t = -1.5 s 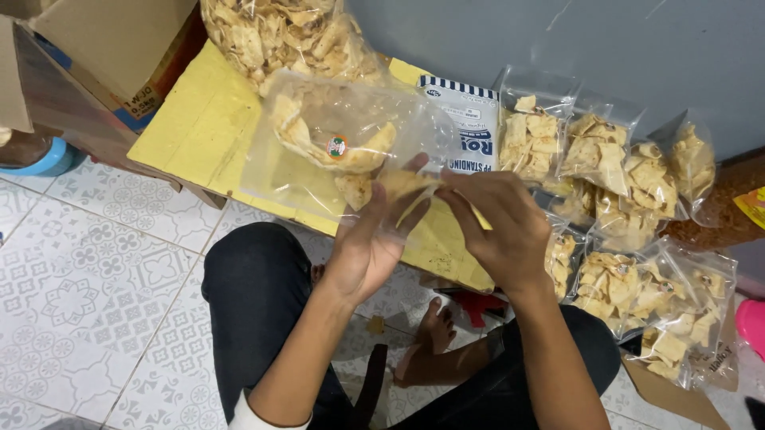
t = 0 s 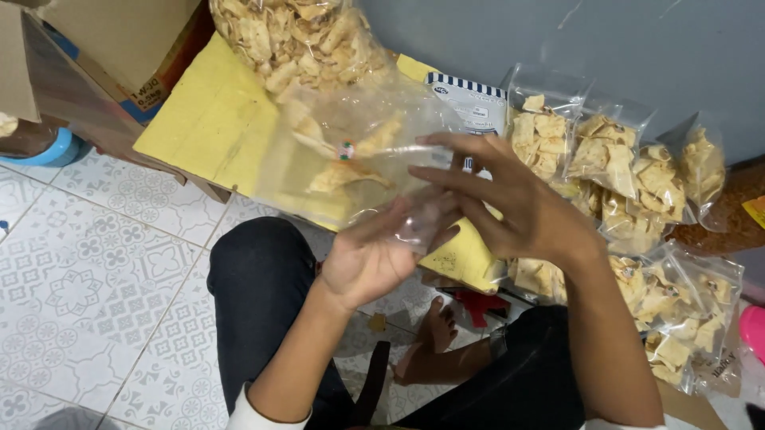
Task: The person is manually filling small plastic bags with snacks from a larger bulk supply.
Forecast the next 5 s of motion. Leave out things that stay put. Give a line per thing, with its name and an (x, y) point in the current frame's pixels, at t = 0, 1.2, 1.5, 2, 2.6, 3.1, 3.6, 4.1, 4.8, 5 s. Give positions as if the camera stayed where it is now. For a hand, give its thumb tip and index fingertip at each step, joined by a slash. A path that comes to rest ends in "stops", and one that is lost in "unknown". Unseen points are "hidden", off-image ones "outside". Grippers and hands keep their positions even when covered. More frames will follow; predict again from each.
clear zip pouch with round sticker: (356, 161) (502, 215) (482, 217) (501, 212) (501, 215) (490, 219) (488, 220) (473, 222) stops
left hand: (405, 203)/(447, 180) (467, 170)/(480, 162) (473, 196)/(486, 192) (468, 181)/(475, 173) (470, 188)/(478, 181) (463, 188)/(466, 180) (465, 200)/(470, 196) (469, 207)/(474, 206) stops
right hand: (453, 194)/(419, 169) (566, 204)/(588, 182) (520, 208)/(516, 207) (567, 210)/(562, 204) (546, 213)/(542, 209) (543, 212)/(540, 207) (542, 221)/(521, 216) (510, 231)/(502, 233) (506, 237)/(498, 231) (504, 233)/(493, 227)

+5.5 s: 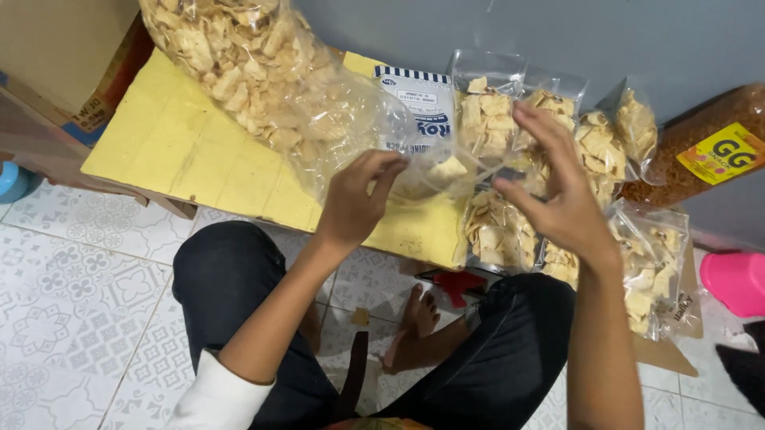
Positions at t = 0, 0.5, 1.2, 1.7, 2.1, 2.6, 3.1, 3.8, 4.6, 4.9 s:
clear zip pouch with round sticker: (436, 174) (450, 190) (313, 258) (126, 166) (109, 145) (121, 149) (251, 151) (252, 163) (256, 166) (249, 168)
pale flat chip: hidden hidden hidden hidden hidden hidden (424, 227) (343, 207) (306, 204) hidden
left hand: (400, 171)/(409, 163) (413, 198)/(411, 186) (267, 334)/(320, 213) (73, 239)/(153, 123) (96, 202)/(119, 114) (115, 193)/(136, 121) (291, 221)/(312, 134) (300, 225)/(325, 143) (315, 238)/(329, 141) (192, 209)/(267, 135)
right hand: (493, 186)/(504, 120) (474, 219)/(475, 207) (392, 310)/(378, 297) (401, 190)/(395, 183) (355, 150)/(336, 146) (345, 152)/(339, 151) (441, 236)/(446, 217) (369, 235)/(362, 208) (359, 243)/(320, 215) (396, 220)/(365, 197)

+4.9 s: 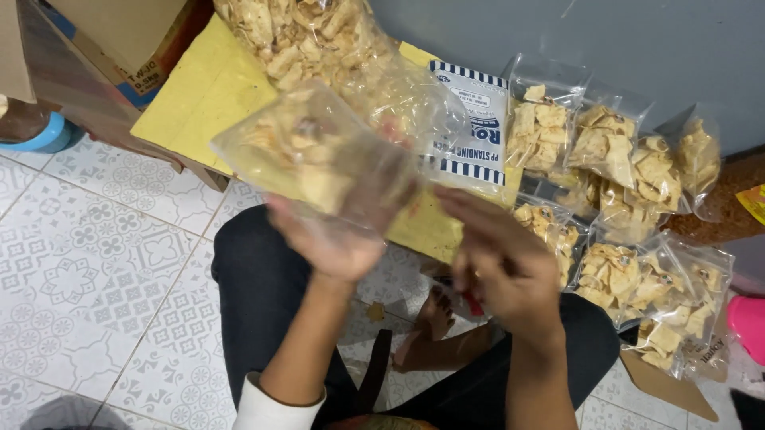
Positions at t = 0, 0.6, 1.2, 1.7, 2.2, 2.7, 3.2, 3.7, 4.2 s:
clear zip pouch with round sticker: (320, 161) (255, 153) (305, 151) (345, 158) (337, 159) (342, 159) (337, 161) (329, 162) (327, 155)
large curved chip: hidden hidden (454, 169) (453, 200) (411, 189) (392, 187) (365, 193) (365, 181) hidden
left hand: (260, 197)/(342, 129) (194, 197)/(260, 108) (258, 174)/(336, 122) (302, 170)/(395, 134) (307, 169)/(381, 126) (298, 180)/(396, 133) (292, 183)/(379, 126) (304, 185)/(368, 126) (345, 200)/(413, 141)
right hand: (469, 235)/(445, 209) (401, 162)/(400, 151) (476, 186)/(470, 180) (476, 233)/(476, 234) (446, 260)/(427, 229) (429, 191)/(416, 185) (409, 209)/(394, 203) (404, 196)/(397, 193) (376, 199)/(378, 192)

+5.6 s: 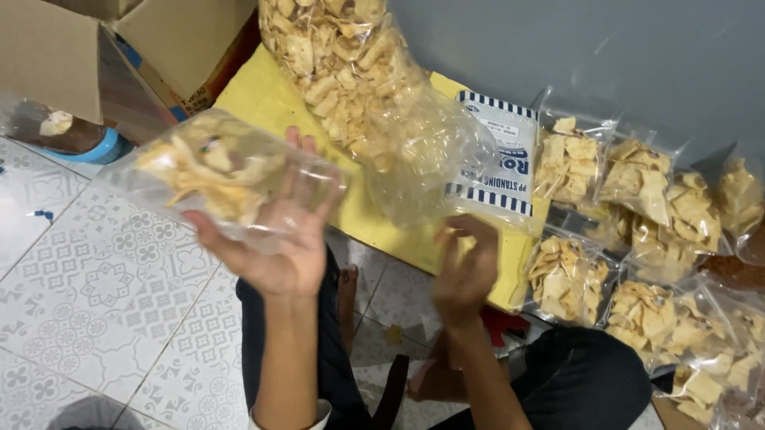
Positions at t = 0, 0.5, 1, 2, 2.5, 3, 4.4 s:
clear zip pouch with round sticker: (225, 177) (201, 184) (215, 178) (367, 193) (360, 193) (375, 189) (380, 193)
rounded yellow chip: hidden hidden hidden (484, 269) (464, 238) (439, 207) hidden
left hand: (192, 229)/(240, 138) (164, 227)/(252, 143) (189, 222)/(283, 144) (358, 227)/(426, 177) (341, 216)/(411, 168) (377, 212)/(410, 173) (432, 252)/(428, 198)
right hand: (448, 234)/(444, 220) (405, 152)/(393, 131) (339, 134)/(340, 92) (492, 302)/(503, 295) (483, 266)/(478, 271) (481, 236)/(466, 236) (463, 229)/(466, 234)

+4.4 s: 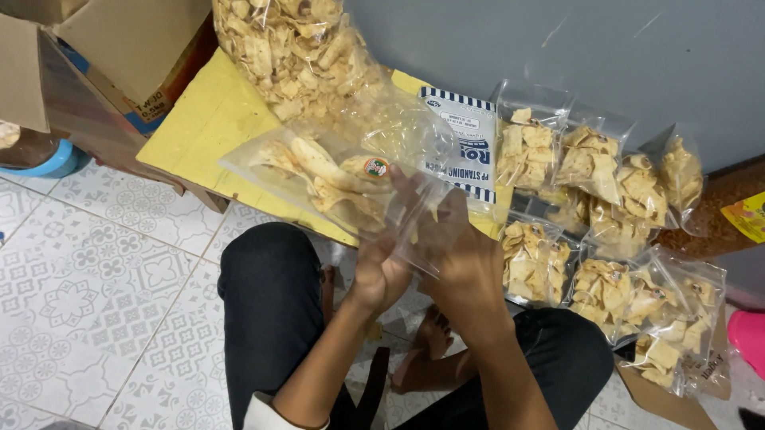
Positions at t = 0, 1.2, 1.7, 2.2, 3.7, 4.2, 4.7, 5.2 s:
clear zip pouch with round sticker: (341, 185) (467, 182) (459, 201) (462, 218) (410, 265) (410, 289) (407, 283) (430, 268)
left hand: (397, 240)/(392, 190) (417, 184)/(387, 114) (441, 195)/(445, 188) (440, 200)/(442, 193) (385, 243)/(397, 237) (394, 248)/(406, 247) (392, 240)/(405, 239) (390, 234)/(400, 225)
right hand: (419, 213)/(422, 218) (533, 173)/(533, 167) (500, 217)/(500, 213) (503, 217)/(497, 215) (383, 121)/(332, 55) (349, 91)/(332, 58) (336, 86)/(321, 59) (342, 143)/(333, 124)

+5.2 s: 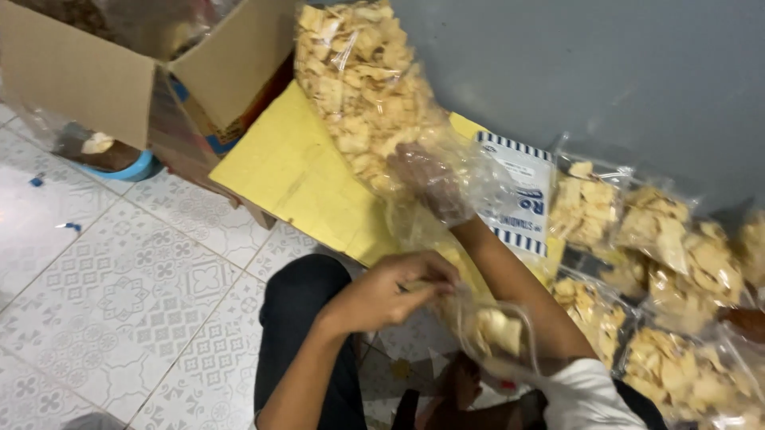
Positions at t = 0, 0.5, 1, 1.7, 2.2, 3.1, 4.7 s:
clear zip pouch with round sticker: (493, 334) (515, 290) (526, 298) (522, 290) (520, 292) (522, 290) (501, 349)
long yellow chip: hidden (643, 264) (556, 284) (539, 274) (529, 286) hidden hidden
left hand: (453, 291)/(464, 284) (470, 257)/(474, 243) (498, 272)/(501, 265) (496, 272)/(501, 266) (503, 275)/(508, 270) (502, 275)/(503, 266) (463, 294)/(473, 285)
right hand: (399, 182)/(392, 162) (651, 279)/(647, 281) (599, 298)/(597, 280) (581, 288)/(564, 272) (550, 295)/(537, 290) (575, 255)/(562, 247) (443, 195)/(431, 191)

